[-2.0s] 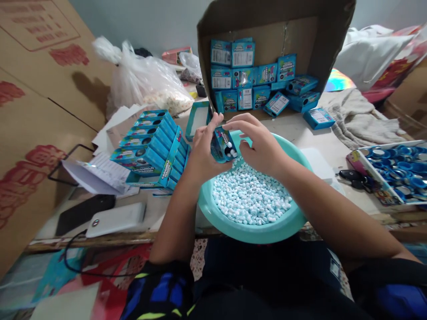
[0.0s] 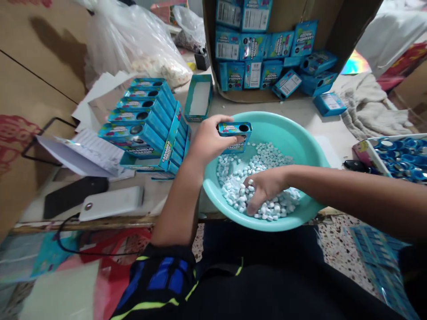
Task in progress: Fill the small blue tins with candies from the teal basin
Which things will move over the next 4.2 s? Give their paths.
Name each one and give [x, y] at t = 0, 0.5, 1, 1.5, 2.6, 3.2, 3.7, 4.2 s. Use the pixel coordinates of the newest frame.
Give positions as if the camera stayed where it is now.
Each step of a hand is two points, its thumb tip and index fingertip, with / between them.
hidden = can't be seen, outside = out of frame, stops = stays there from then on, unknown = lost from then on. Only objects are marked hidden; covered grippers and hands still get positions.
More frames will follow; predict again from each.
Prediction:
small blue candy tin: [234, 136] [250, 159] [250, 152] [248, 160] [245, 143] [237, 142] [243, 149] hidden
handful of white and blue candies: hidden [267, 127] [266, 140] hidden hidden hidden hidden hidden
handful of white and blue candies: hidden hidden hidden hidden hidden hidden [272, 161] [265, 140]
left hand: [241, 141]/[232, 123] [252, 168]/[251, 154] [259, 163]/[257, 146] [258, 163]/[256, 123] [254, 152]/[250, 124] [245, 143]/[236, 114] [248, 156]/[249, 131] unknown

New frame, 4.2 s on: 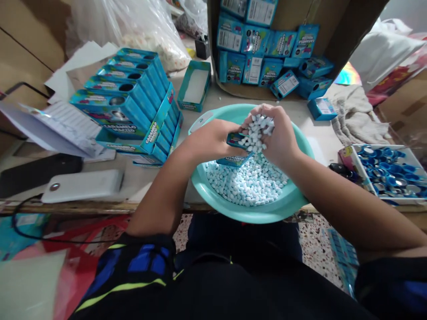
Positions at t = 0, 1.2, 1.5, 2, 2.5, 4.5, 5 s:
small blue candy tin: hidden [233, 133] [232, 133] [226, 119] [224, 129] [245, 134] [240, 122]
right hand: [243, 112]/[236, 114] [252, 135]/[237, 117] [253, 131]/[241, 126] [239, 165]/[238, 159] [247, 150]/[243, 149] [254, 122]/[255, 122] [247, 122]/[245, 120]

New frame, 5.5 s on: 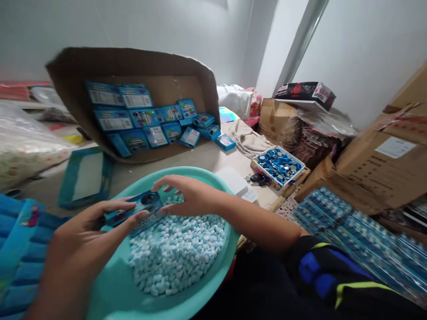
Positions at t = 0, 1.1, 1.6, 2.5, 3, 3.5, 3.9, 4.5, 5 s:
small blue candy tin: [137, 212] [173, 173] [249, 166] [247, 176] [235, 172] stops
left hand: [142, 210]/[132, 206] [155, 228]/[152, 205] unknown
right hand: [156, 214]/[148, 197] [173, 181]/[175, 170] [249, 171]/[257, 148] [247, 180]/[250, 166] [242, 178]/[245, 161] [268, 184]/[269, 176] [269, 184]/[268, 181] [265, 185]/[266, 182] [265, 185]/[265, 182]

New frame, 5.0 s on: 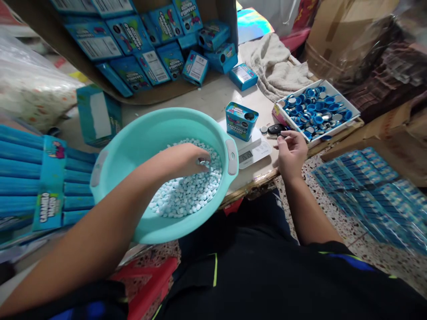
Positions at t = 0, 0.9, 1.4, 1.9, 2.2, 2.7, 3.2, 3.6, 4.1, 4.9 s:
left hand: [207, 169]/[207, 168] [199, 172]/[200, 165] [192, 181]/[198, 175] [185, 156]/[194, 150] [235, 115]/[242, 112] [243, 116]/[245, 117] [216, 110]/[213, 111] [211, 170]/[210, 167] [198, 160]/[198, 164] [242, 115]/[242, 117]

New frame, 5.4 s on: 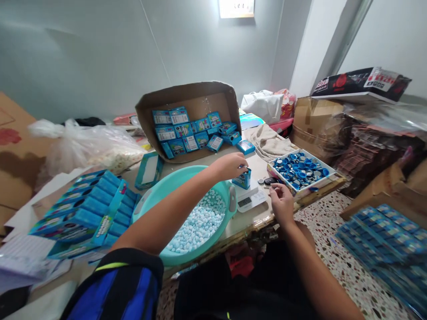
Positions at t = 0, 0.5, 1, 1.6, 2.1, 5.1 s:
small blue candy tin: [242, 178] [242, 178] [242, 178] [242, 174] [203, 184] [243, 173]
left hand: [246, 169]/[247, 171] [229, 156]/[228, 159] [231, 156]/[236, 155] [196, 225]/[196, 210] [197, 216]/[192, 204] [194, 222]/[187, 223]
right hand: [271, 188]/[271, 187] [274, 188]/[273, 187] [275, 188]/[273, 187] [244, 181]/[245, 166] [212, 187]/[197, 182] [200, 219]/[196, 224]

